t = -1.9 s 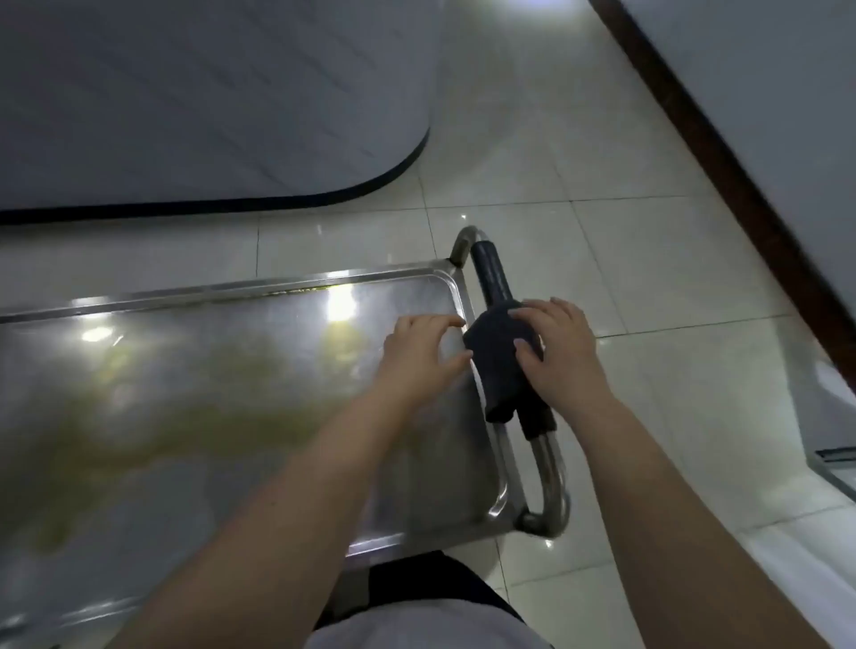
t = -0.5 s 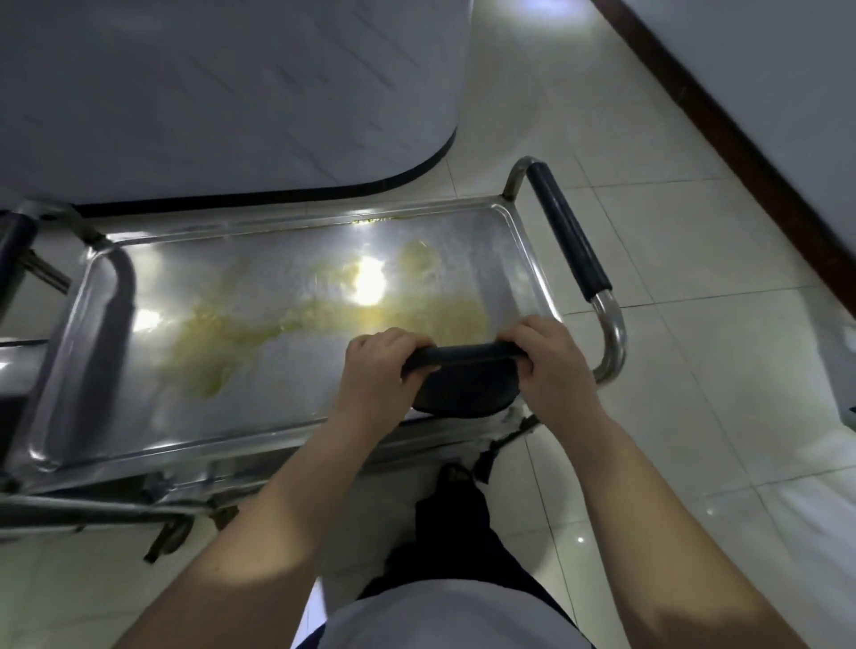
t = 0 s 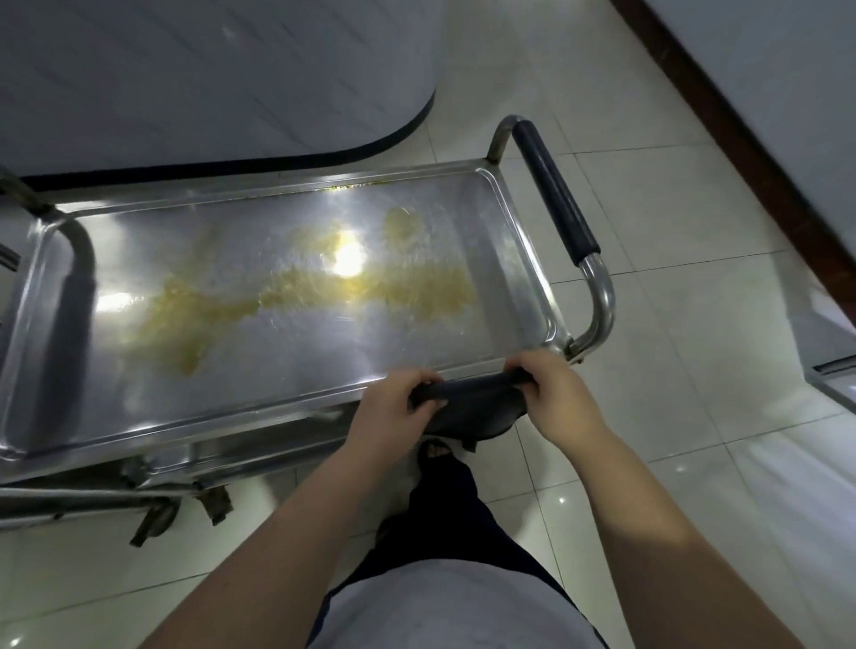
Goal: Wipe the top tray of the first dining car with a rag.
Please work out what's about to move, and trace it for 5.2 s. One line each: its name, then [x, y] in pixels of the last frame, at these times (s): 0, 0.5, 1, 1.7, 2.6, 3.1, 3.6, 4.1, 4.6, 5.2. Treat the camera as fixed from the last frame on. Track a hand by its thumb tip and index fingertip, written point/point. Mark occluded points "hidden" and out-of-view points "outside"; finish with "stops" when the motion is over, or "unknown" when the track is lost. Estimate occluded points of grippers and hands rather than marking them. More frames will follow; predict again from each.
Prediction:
dark gray folded rag: [473, 403] [486, 323] [490, 322] [466, 255] [479, 314] [436, 197] [463, 197] [480, 207] [477, 325] [421, 261]
left hand: [437, 398]/[441, 381] [434, 304]/[426, 284] [406, 279]/[392, 259] [387, 234]/[379, 210] [384, 236]/[373, 215] [382, 242]/[363, 213] [385, 239]/[369, 215] [381, 241]/[364, 214] [345, 239]/[335, 217] [338, 240]/[332, 219]
right hand: [527, 387]/[504, 376] [486, 323]/[479, 292] [454, 329]/[450, 291] [438, 264]/[437, 237] [448, 328]/[446, 301] [408, 201]/[411, 178] [433, 203]/[438, 178] [453, 217]/[458, 189] [445, 349]/[442, 312] [381, 280]/[390, 244]

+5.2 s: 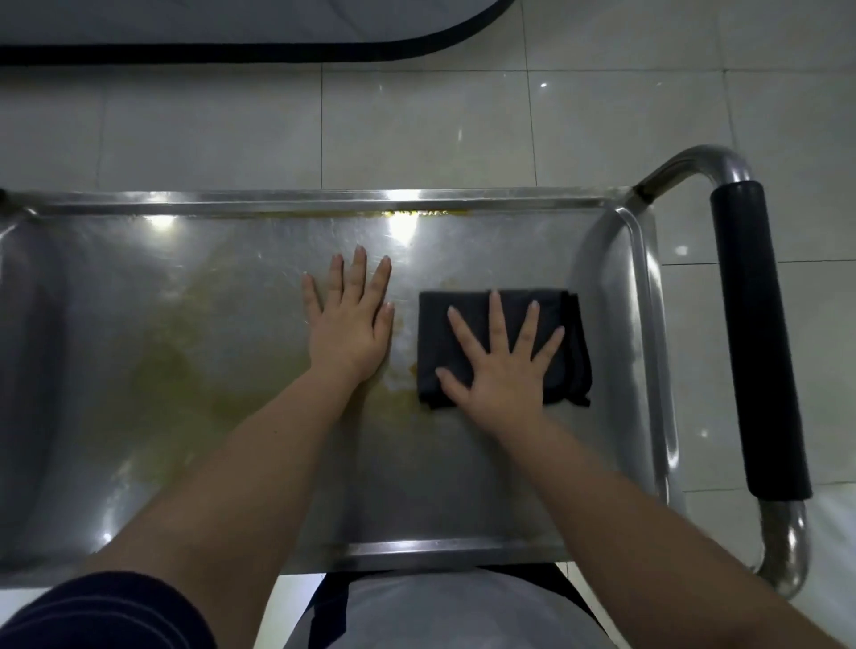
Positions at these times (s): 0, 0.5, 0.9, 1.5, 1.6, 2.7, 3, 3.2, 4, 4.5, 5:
dark gray folded rag: [502, 348] [502, 326] [502, 424] [504, 365] [506, 438] [580, 274] [550, 315] [604, 335] [486, 444] [520, 459] [614, 487]
left hand: [386, 300]/[380, 257] [388, 299]/[384, 255] [387, 299]/[382, 255] [390, 300]/[385, 255] [390, 301]/[384, 257] [400, 300]/[394, 257] [399, 300]/[394, 257] [399, 300]/[394, 256] [397, 300]/[391, 256] [403, 296]/[397, 252] [403, 295]/[398, 253]
right hand: [440, 370]/[460, 310] [441, 353]/[457, 294] [440, 440]/[457, 383] [444, 386]/[458, 329] [448, 464]/[461, 404] [517, 276]/[540, 230] [495, 328]/[512, 276] [544, 335]/[574, 288] [428, 477]/[440, 412] [457, 492]/[470, 424] [557, 500]/[576, 442]

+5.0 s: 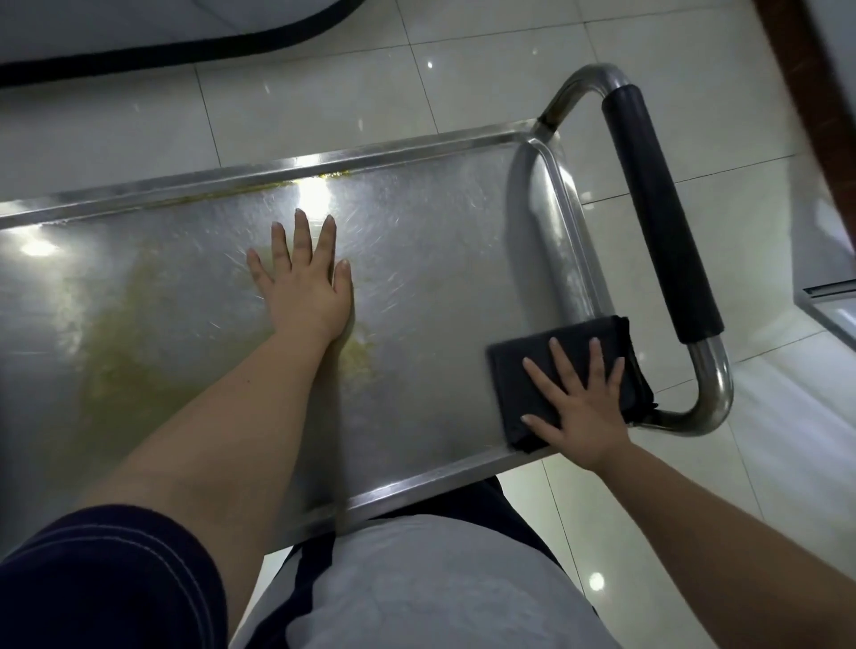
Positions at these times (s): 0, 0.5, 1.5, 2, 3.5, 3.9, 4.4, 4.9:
dark gray folded rag: [568, 384] [416, 419] [367, 430] [354, 366] [324, 217] [305, 215] [345, 208] [433, 206]
left hand: [339, 259]/[324, 220] [337, 259]/[317, 218] [194, 299]/[176, 253] [193, 296]/[177, 251] [193, 290]/[172, 243] [195, 288]/[169, 241] [203, 285]/[177, 237] [203, 283]/[179, 237]
right hand: [524, 410]/[529, 357] [364, 459]/[366, 394] [313, 469]/[317, 404] [299, 403]/[307, 340] [279, 248]/[283, 191] [247, 243]/[257, 186] [288, 227]/[303, 177] [379, 217]/[403, 177]

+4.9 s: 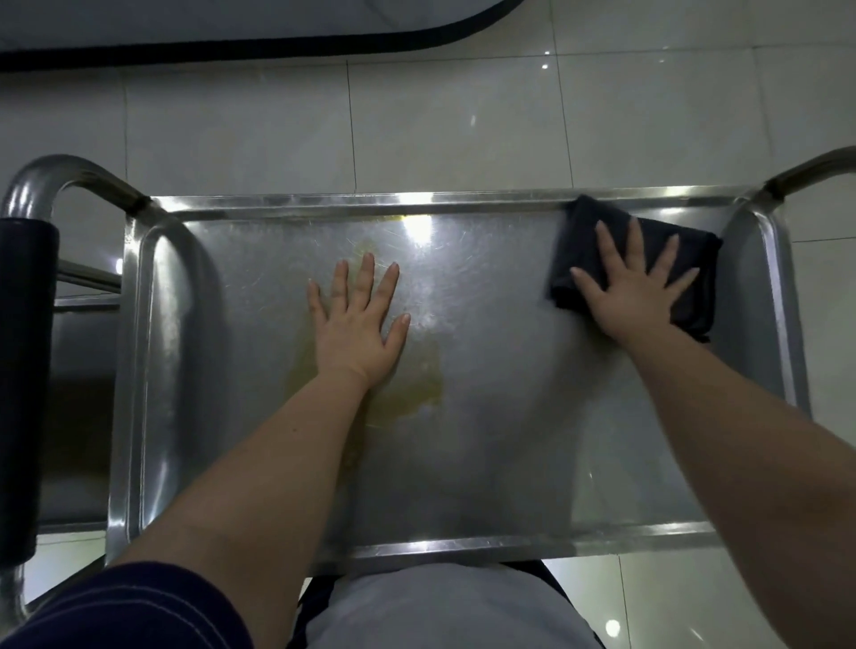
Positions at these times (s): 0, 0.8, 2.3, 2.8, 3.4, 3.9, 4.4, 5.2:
dark gray folded rag: [635, 269] [504, 350] [581, 421] [463, 465] [475, 472] [408, 479] [400, 456] [358, 312]
left hand: [401, 310]/[387, 262] [400, 312]/[387, 264] [406, 310]/[393, 263] [399, 309]/[389, 263] [403, 307]/[390, 260] [391, 356]/[377, 308] [433, 438]/[408, 387] [403, 310]/[386, 262]
right hand: [573, 271]/[602, 231] [441, 373]/[457, 317] [527, 443]/[544, 387] [414, 513]/[415, 446] [416, 516]/[425, 449] [456, 415]/[464, 360] [452, 312]/[460, 269] [452, 312]/[459, 269]

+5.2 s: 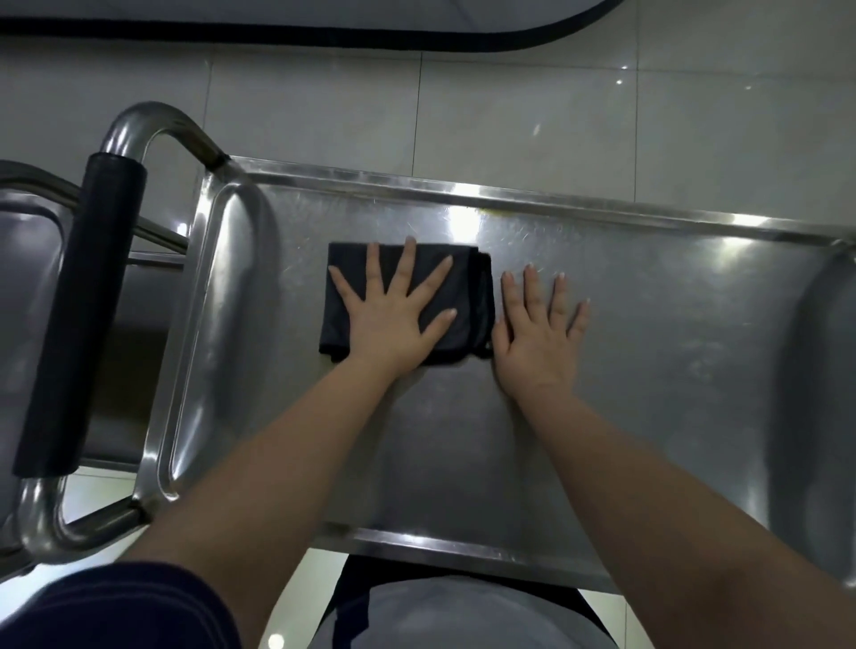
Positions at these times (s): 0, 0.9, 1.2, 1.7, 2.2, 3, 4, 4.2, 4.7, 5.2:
dark gray folded rag: [407, 302] [413, 332] [427, 245] [484, 243] [454, 243] [543, 265] [314, 281] [300, 281] [278, 336] [276, 229]
left hand: [450, 307]/[441, 256] [455, 334]/[443, 277] [470, 247]/[461, 195] [538, 264]/[518, 208] [508, 257]/[476, 202] [597, 295]/[567, 229] [361, 299]/[329, 240] [352, 281]/[320, 233] [344, 343]/[307, 285] [341, 235]/[308, 181]
right hand: [501, 317]/[514, 274] [509, 347]/[525, 301] [506, 348]/[523, 300] [505, 347]/[535, 304] [591, 365]/[624, 325] [587, 364]/[624, 321] [469, 277]/[486, 238] [397, 279]/[402, 236] [392, 278]/[403, 237] [395, 274]/[408, 232]

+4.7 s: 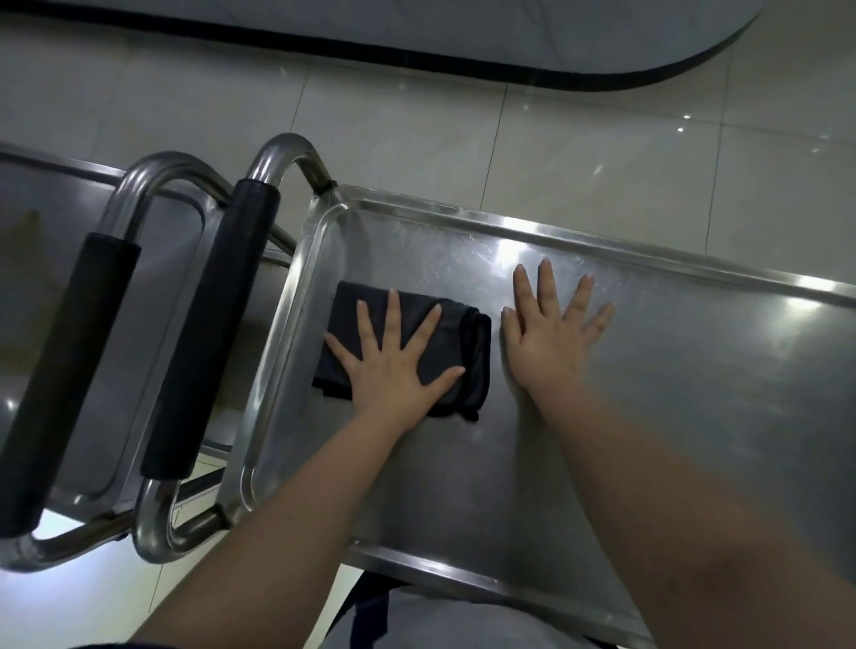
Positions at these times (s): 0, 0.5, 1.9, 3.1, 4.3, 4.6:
dark gray folded rag: [404, 351] [413, 249] [354, 402] [392, 447] [324, 469] [407, 491]
left hand: [461, 365]/[431, 304] [468, 259]/[441, 204] [410, 413]/[381, 351] [449, 474]/[428, 403] [379, 484]/[352, 413] [472, 510]/[439, 436]
right hand: [511, 308]/[525, 268] [514, 304]/[529, 264] [516, 303]/[531, 263] [498, 466]/[513, 414] [555, 478]/[563, 421] [595, 473]/[614, 424]

